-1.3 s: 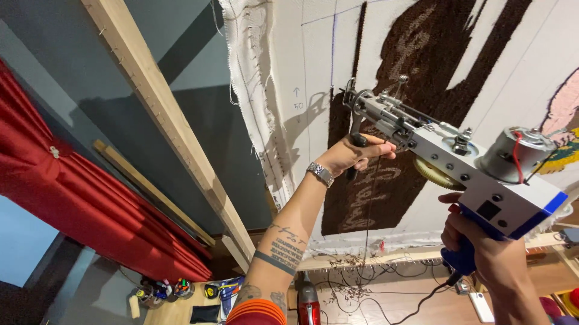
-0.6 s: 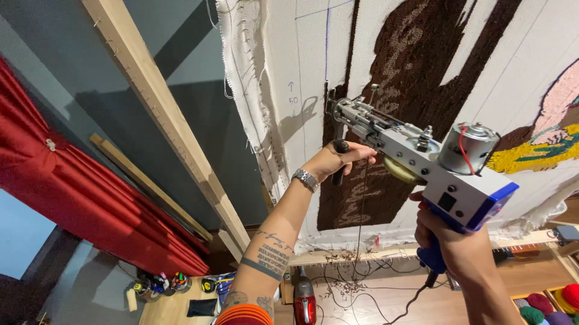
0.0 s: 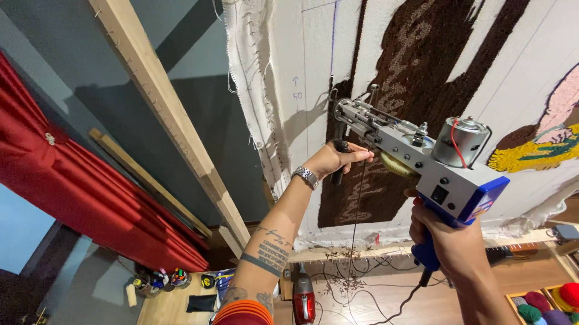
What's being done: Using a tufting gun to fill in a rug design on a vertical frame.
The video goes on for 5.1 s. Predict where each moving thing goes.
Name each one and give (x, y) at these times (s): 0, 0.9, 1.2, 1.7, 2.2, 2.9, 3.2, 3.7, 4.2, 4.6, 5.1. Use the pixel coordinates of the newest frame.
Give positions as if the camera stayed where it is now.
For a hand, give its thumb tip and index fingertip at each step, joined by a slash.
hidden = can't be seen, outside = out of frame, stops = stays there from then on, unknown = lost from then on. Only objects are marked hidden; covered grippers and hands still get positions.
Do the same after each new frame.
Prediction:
white and blue tufting gun: (425, 162) (382, 156) (382, 158) (384, 154) (385, 152) (395, 140) (394, 146) (392, 145) (361, 150) (365, 146) (373, 145)
left hand: (367, 154)/(372, 155) (344, 134)/(340, 141) (346, 134)/(338, 137) (347, 128)/(337, 131) (347, 123)/(340, 128) (353, 112)/(344, 122) (350, 116)/(340, 122) (349, 114)/(343, 120) (330, 122)/(329, 119) (334, 116)/(326, 121) (336, 114)/(327, 124)
right hand: (413, 208)/(408, 193) (371, 195)/(378, 187) (370, 191)/(378, 187) (369, 186)/(377, 188) (371, 184)/(379, 180) (382, 178)/(388, 177) (381, 179)/(384, 173) (380, 180)/(386, 181) (348, 188)/(356, 177) (352, 187)/(357, 176) (355, 181)/(361, 175)

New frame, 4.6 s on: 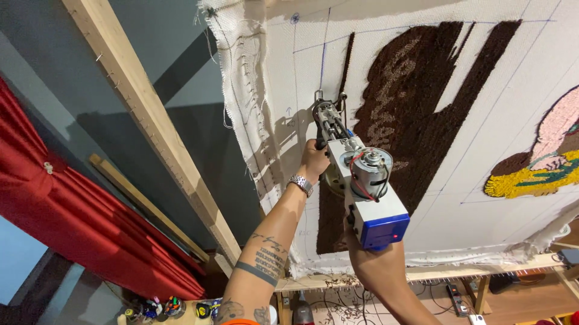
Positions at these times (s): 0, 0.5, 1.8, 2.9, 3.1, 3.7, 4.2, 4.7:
white and blue tufting gun: (360, 179) (367, 180) (387, 164) (398, 145) (398, 142) (408, 133) (411, 129) (415, 124)
left hand: (330, 146)/(322, 151) (331, 146)/(321, 156) (334, 129)/(340, 140) (337, 116)/(345, 129) (337, 114)/(345, 127) (339, 107)/(346, 119) (339, 98)/(346, 113) (340, 91)/(347, 108)
right hand: (346, 225)/(351, 213) (349, 219)/(355, 212) (365, 203)/(364, 212) (377, 187)/(380, 200) (377, 186)/(382, 197) (381, 178)/(382, 181) (386, 173)/(384, 174) (388, 164)/(386, 163)

